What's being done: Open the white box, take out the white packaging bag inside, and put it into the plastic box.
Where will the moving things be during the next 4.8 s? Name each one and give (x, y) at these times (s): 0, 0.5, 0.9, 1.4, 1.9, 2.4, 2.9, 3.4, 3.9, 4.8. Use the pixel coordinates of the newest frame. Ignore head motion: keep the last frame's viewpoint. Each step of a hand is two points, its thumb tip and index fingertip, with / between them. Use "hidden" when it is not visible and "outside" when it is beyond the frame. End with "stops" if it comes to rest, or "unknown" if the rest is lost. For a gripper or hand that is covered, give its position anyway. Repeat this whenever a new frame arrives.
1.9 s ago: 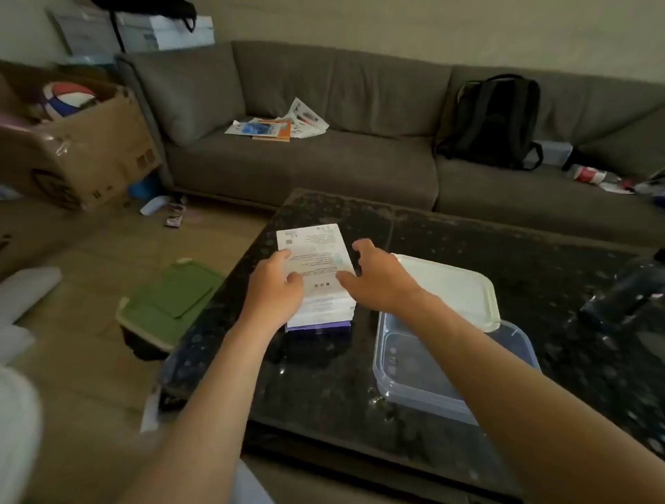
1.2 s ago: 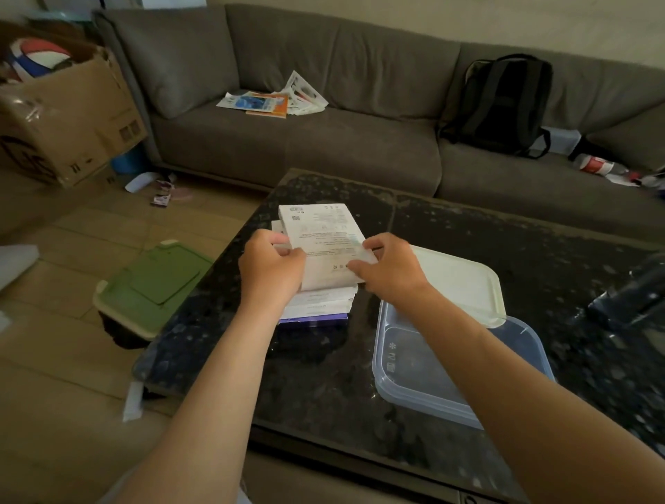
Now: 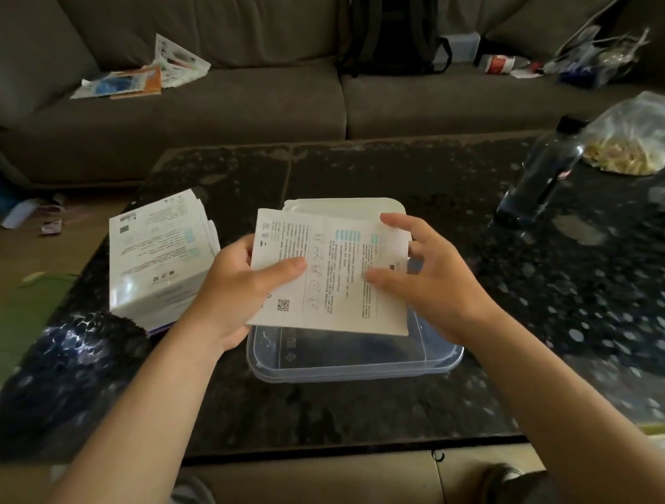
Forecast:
white printed cardboard box: (330, 271) (329, 264) (334, 264) (336, 262) (330, 259) (330, 260) (331, 259) (334, 261) (335, 261) (308, 246)
left hand: (308, 265)/(298, 243) (311, 261)/(294, 238) (322, 261)/(297, 239) (321, 263)/(298, 240) (314, 262)/(293, 238) (313, 262)/(293, 242) (313, 261)/(294, 240) (317, 261)/(295, 240) (318, 262)/(296, 241) (278, 249)/(275, 225)
right hand: (367, 271)/(381, 214) (372, 258)/(396, 235) (381, 254)/(384, 254) (384, 246)/(388, 254) (380, 241)/(391, 246) (372, 243)/(392, 235) (383, 244)/(392, 239) (379, 246)/(382, 249) (384, 241)/(386, 251) (415, 220)/(393, 225)

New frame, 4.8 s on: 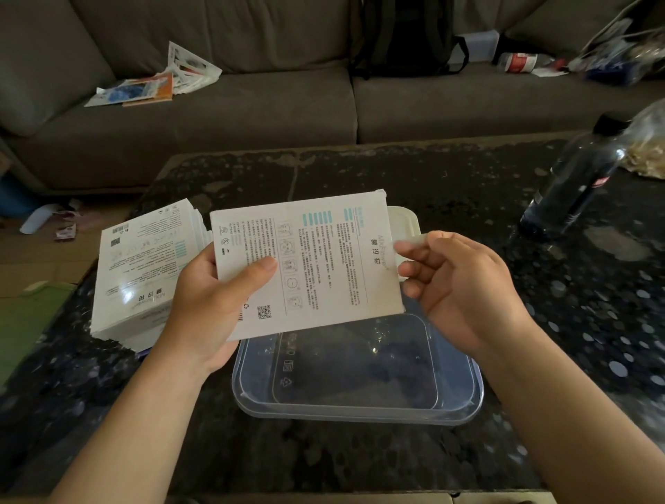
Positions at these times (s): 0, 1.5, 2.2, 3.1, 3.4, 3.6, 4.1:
white printed cardboard box: (306, 265) (315, 270) (312, 273) (317, 264) (316, 263) (316, 259) (317, 277)
left hand: (271, 269)/(270, 241) (287, 272)/(279, 247) (276, 276)/(277, 245) (269, 273)/(278, 245) (268, 271)/(275, 241) (268, 271)/(276, 241) (283, 282)/(280, 250)
right hand: (428, 236)/(403, 240) (394, 265)/(409, 226) (395, 287)/(400, 227) (415, 270)/(393, 232) (415, 252)/(400, 227) (404, 254)/(397, 234) (388, 262)/(381, 251)

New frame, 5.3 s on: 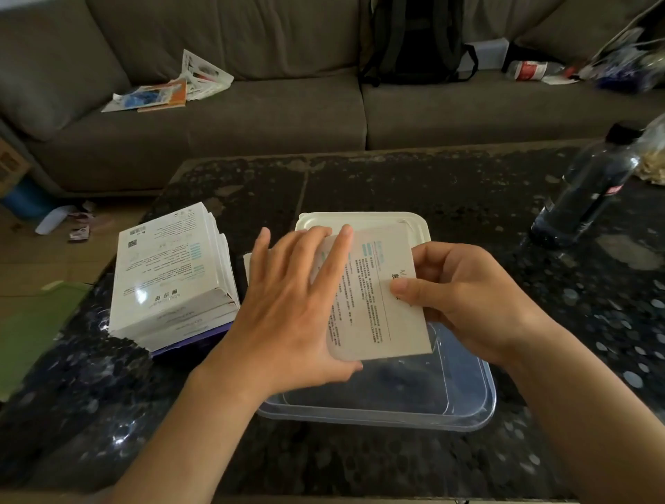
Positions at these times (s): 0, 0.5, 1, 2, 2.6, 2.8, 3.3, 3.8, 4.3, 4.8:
white printed cardboard box: (338, 296) (340, 295) (334, 293) (323, 299) (324, 302) (302, 290) (272, 275) (285, 279) (280, 280) (262, 263)
white sachet with teal label: hidden hidden hidden hidden hidden (405, 271) (394, 257) (432, 285) (446, 278) (378, 333)
left hand: (363, 368)/(345, 229) (364, 365)/(341, 237) (358, 359)/(338, 231) (353, 370)/(333, 242) (352, 369)/(338, 249) (335, 360)/(315, 239) (309, 336)/(283, 214) (319, 352)/(296, 221) (314, 340)/(276, 231) (301, 312)/(249, 217)
right hand: (392, 284)/(386, 273) (422, 252)/(400, 222) (426, 255)/(399, 220) (389, 295)/(390, 286) (389, 285)/(394, 276) (412, 258)/(411, 255) (433, 257)/(422, 239) (458, 278)/(429, 266) (496, 251)/(464, 246) (382, 291)/(391, 304)

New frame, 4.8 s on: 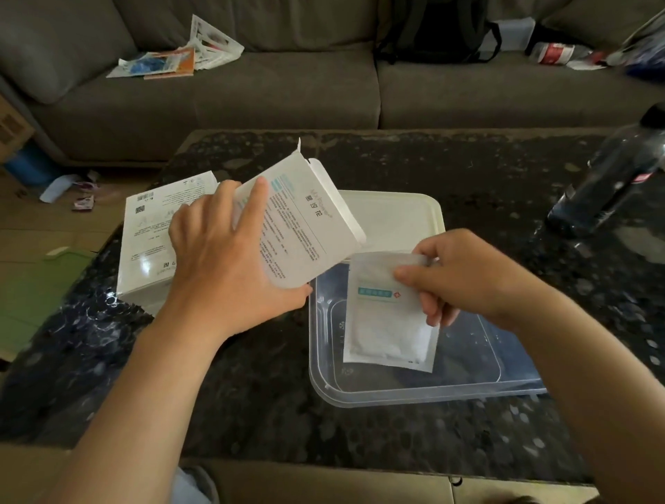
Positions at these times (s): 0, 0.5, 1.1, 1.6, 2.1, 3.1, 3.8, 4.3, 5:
white printed cardboard box: (274, 234) (290, 244) (302, 250) (303, 250) (302, 244) (340, 265) (312, 255) (312, 248) (313, 249)
white sachet with teal label: (393, 310) (379, 334) (372, 342) stops
white sachet with teal label: hidden hidden hidden hidden hidden hidden (460, 227) (482, 272) (442, 339)
left hand: (313, 286)/(263, 186) (327, 299)/(281, 194) (332, 310)/(294, 201) (333, 310)/(297, 201) (333, 303)/(303, 193) (360, 329)/(359, 215) (343, 316)/(325, 206) (336, 308)/(317, 202) (337, 309)/(318, 202)
right hand: (396, 270)/(405, 283) (381, 324)/(372, 274) (373, 371)/(353, 301) (370, 374)/(344, 308) (377, 381)/(363, 356) (411, 265)/(412, 258) (485, 215)/(492, 148) (520, 241)/(511, 251) (424, 327)/(417, 286)

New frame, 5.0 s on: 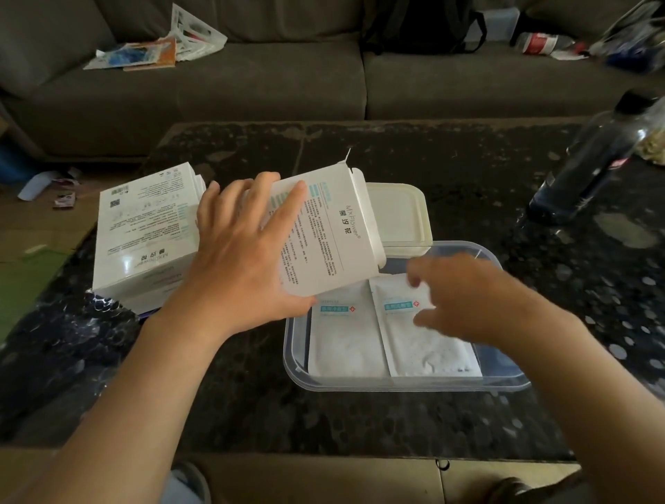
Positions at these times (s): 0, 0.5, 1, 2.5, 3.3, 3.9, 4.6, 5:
white printed cardboard box: (293, 239) (291, 241) (291, 242) (292, 243) (320, 263) (295, 252) (243, 205) (265, 223)
white sachet with teal label: (424, 326) (425, 328) (429, 327) (432, 326) (428, 300) stops
white sachet with teal label: hidden hidden hidden hidden hidden (401, 245) (404, 253) (349, 323)
left hand: (318, 299)/(297, 191) (316, 303)/(292, 193) (315, 303)/(292, 195) (317, 304)/(297, 195) (340, 331)/(344, 213) (318, 319)/(316, 205) (278, 267)/(236, 158) (303, 278)/(267, 175)
right hand: (407, 315)/(400, 274) (403, 370)/(381, 290) (406, 374)/(402, 304) (410, 335)/(398, 296) (386, 266)/(392, 258) (393, 252)/(384, 233) (435, 250)/(426, 242) (354, 355)/(344, 323)

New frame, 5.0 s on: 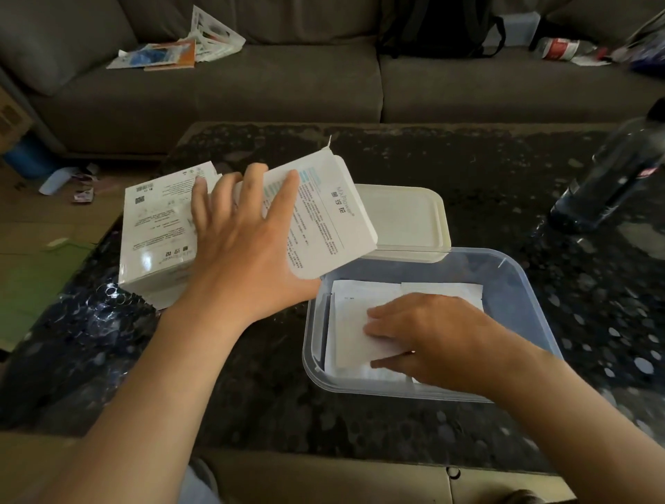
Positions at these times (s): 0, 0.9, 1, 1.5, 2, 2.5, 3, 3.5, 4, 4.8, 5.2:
white printed cardboard box: (288, 223) (296, 232) (297, 232) (297, 232) (340, 253) (321, 248) (303, 246) (301, 242) (304, 241) (307, 243) (307, 246)
white sachet with teal label: hidden hidden hidden hidden hidden (436, 249) (467, 249) (492, 251) (455, 321) (449, 333) (449, 333)
left hand: (324, 279)/(292, 176) (325, 287)/(300, 189) (326, 289)/(301, 190) (327, 290)/(302, 190) (362, 318)/(360, 205) (346, 308)/(340, 203) (332, 308)/(316, 201) (336, 299)/(310, 197) (332, 302)/(309, 197) (337, 301)/(311, 198) (337, 301)/(313, 202)
right hand: (372, 358)/(362, 326) (372, 369)/(349, 305) (372, 369)/(349, 305) (375, 365)/(353, 306) (405, 248)/(416, 244) (434, 238)/(433, 222) (503, 222)/(488, 227) (525, 220)/(540, 247) (457, 286)/(463, 296) (420, 378)/(394, 297) (420, 380)/(402, 296)

